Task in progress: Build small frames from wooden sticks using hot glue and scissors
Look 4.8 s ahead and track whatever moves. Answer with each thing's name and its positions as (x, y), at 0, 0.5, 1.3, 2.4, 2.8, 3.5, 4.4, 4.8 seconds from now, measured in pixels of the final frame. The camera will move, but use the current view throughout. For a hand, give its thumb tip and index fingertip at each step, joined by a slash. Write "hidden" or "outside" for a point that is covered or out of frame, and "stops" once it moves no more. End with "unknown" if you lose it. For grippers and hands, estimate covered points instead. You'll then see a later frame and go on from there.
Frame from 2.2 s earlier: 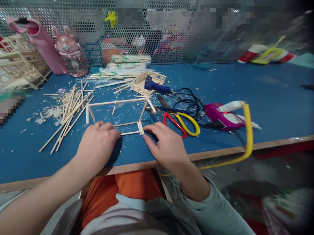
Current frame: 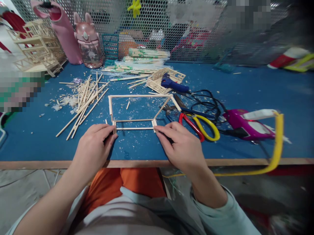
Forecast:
left hand: (116, 133)/(116, 128) (118, 131)/(119, 125) (107, 134)/(111, 119) (107, 133)/(111, 124) (112, 135)/(114, 129) (104, 136)/(115, 125) (107, 136)/(110, 136) (113, 134)/(113, 129)
right hand: (158, 132)/(153, 128) (159, 133)/(150, 127) (161, 130)/(156, 126) (167, 133)/(159, 128) (162, 132)/(156, 126) (162, 132)/(157, 127) (160, 133)/(158, 129) (160, 134)/(155, 128)

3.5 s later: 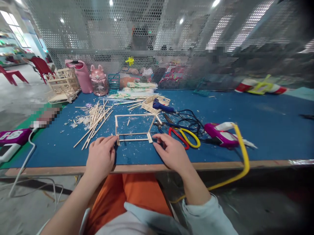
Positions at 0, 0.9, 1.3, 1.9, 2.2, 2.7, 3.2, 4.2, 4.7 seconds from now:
left hand: (111, 146)/(119, 137) (114, 145)/(115, 146) (118, 144)/(118, 141) (119, 144)/(118, 140) (119, 145)/(119, 141) (111, 144)/(106, 139) (110, 140)/(105, 132) (115, 133)/(117, 121) (117, 109)/(118, 110)
right hand: (156, 142)/(152, 138) (154, 143)/(153, 140) (154, 144)/(151, 140) (153, 144)/(149, 139) (152, 144)/(149, 139) (159, 141)/(160, 141) (157, 137)/(164, 142) (162, 130)/(153, 123) (160, 137)/(164, 143)

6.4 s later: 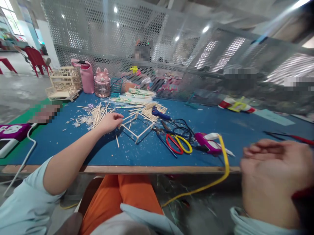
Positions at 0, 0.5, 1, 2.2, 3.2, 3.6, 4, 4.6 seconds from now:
left hand: (122, 121)/(123, 119) (124, 122)/(123, 123) (127, 118)/(125, 126) (116, 128)/(119, 116) (122, 128)/(121, 116) (122, 129)/(121, 114) (120, 132)/(122, 114) (116, 123)/(120, 119)
right hand: (239, 128)/(229, 131) (140, 140)/(142, 130) (163, 125)/(157, 118) (153, 134)/(149, 125) (147, 131)/(145, 131) (147, 131)/(146, 132) (148, 132)/(146, 131) (121, 144)/(123, 135)

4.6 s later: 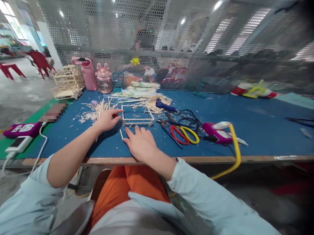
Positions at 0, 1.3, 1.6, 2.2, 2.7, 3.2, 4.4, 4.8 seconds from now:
short wooden stick piece: hidden (129, 130) (128, 129) (125, 128) (123, 127) (142, 128) (145, 135) (154, 131)
left hand: (119, 117)/(123, 113) (127, 121)/(129, 115) (127, 120)/(129, 113) (123, 121)/(122, 121) (119, 127)/(119, 126) (121, 127)/(119, 126) (133, 118)/(133, 121) (136, 122)/(136, 120)
right hand: (125, 137)/(127, 128) (128, 138)/(129, 135) (118, 144)/(121, 131) (118, 128)/(119, 127) (127, 118)/(129, 120) (146, 121)/(144, 122) (149, 133)/(148, 134) (166, 132)/(162, 130)

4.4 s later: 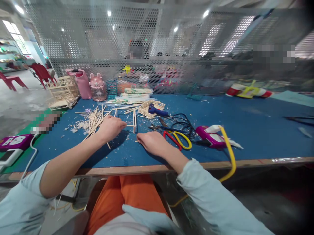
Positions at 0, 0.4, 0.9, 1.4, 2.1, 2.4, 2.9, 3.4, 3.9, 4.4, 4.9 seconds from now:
long wooden stick: hidden hidden hidden (93, 133) (129, 139) (128, 137) (128, 136) (131, 134) (129, 133) (127, 133) (132, 143)
short wooden stick piece: (137, 141) (143, 137) stops
left hand: (124, 125)/(124, 128) (127, 129)/(127, 127) (96, 120)/(94, 121) (98, 125)/(97, 128) (120, 137)/(121, 137) (96, 94)/(98, 100) (108, 131)/(112, 123) (114, 135)/(114, 133) (115, 133)/(114, 134) (116, 133)/(114, 135) (129, 145)/(129, 145)
right hand: (139, 139)/(139, 141) (157, 137)/(154, 136) (137, 146)/(138, 154) (136, 150)/(134, 148) (140, 141)/(137, 142) (145, 138)/(141, 139) (144, 136)/(141, 138) (146, 134)/(145, 136) (142, 134)/(141, 136) (137, 134)/(137, 135) (136, 143)/(134, 143)

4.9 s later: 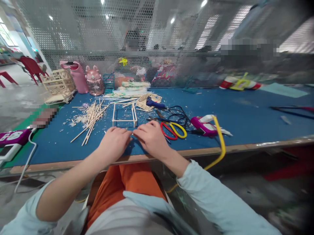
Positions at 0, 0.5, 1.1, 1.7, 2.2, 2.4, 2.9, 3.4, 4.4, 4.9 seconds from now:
long wooden stick: (132, 134) (138, 135) (157, 158) (140, 134) (157, 144) (161, 148) (153, 132) (144, 126) stops
blue-handled cutting pliers: (158, 121) (158, 121) (159, 126) (174, 115) (156, 128) (155, 133) (163, 126) (157, 129) (147, 140) (146, 144)
left hand: (129, 136)/(129, 136) (128, 141)/(129, 144) (142, 158)/(142, 165) (132, 143)/(136, 152) (147, 149)/(148, 160) (149, 153)/(148, 164) (140, 142)/(142, 153) (138, 134)/(139, 144) (136, 136)/(137, 144) (139, 137)/(138, 148)
right hand: (135, 134)/(134, 134) (158, 133)/(161, 132) (167, 136)/(163, 129) (174, 123)/(174, 126) (165, 147)/(163, 151) (167, 151)/(150, 134) (176, 153)/(159, 118) (160, 151)/(154, 123) (153, 153)/(141, 132) (149, 152)/(140, 134)

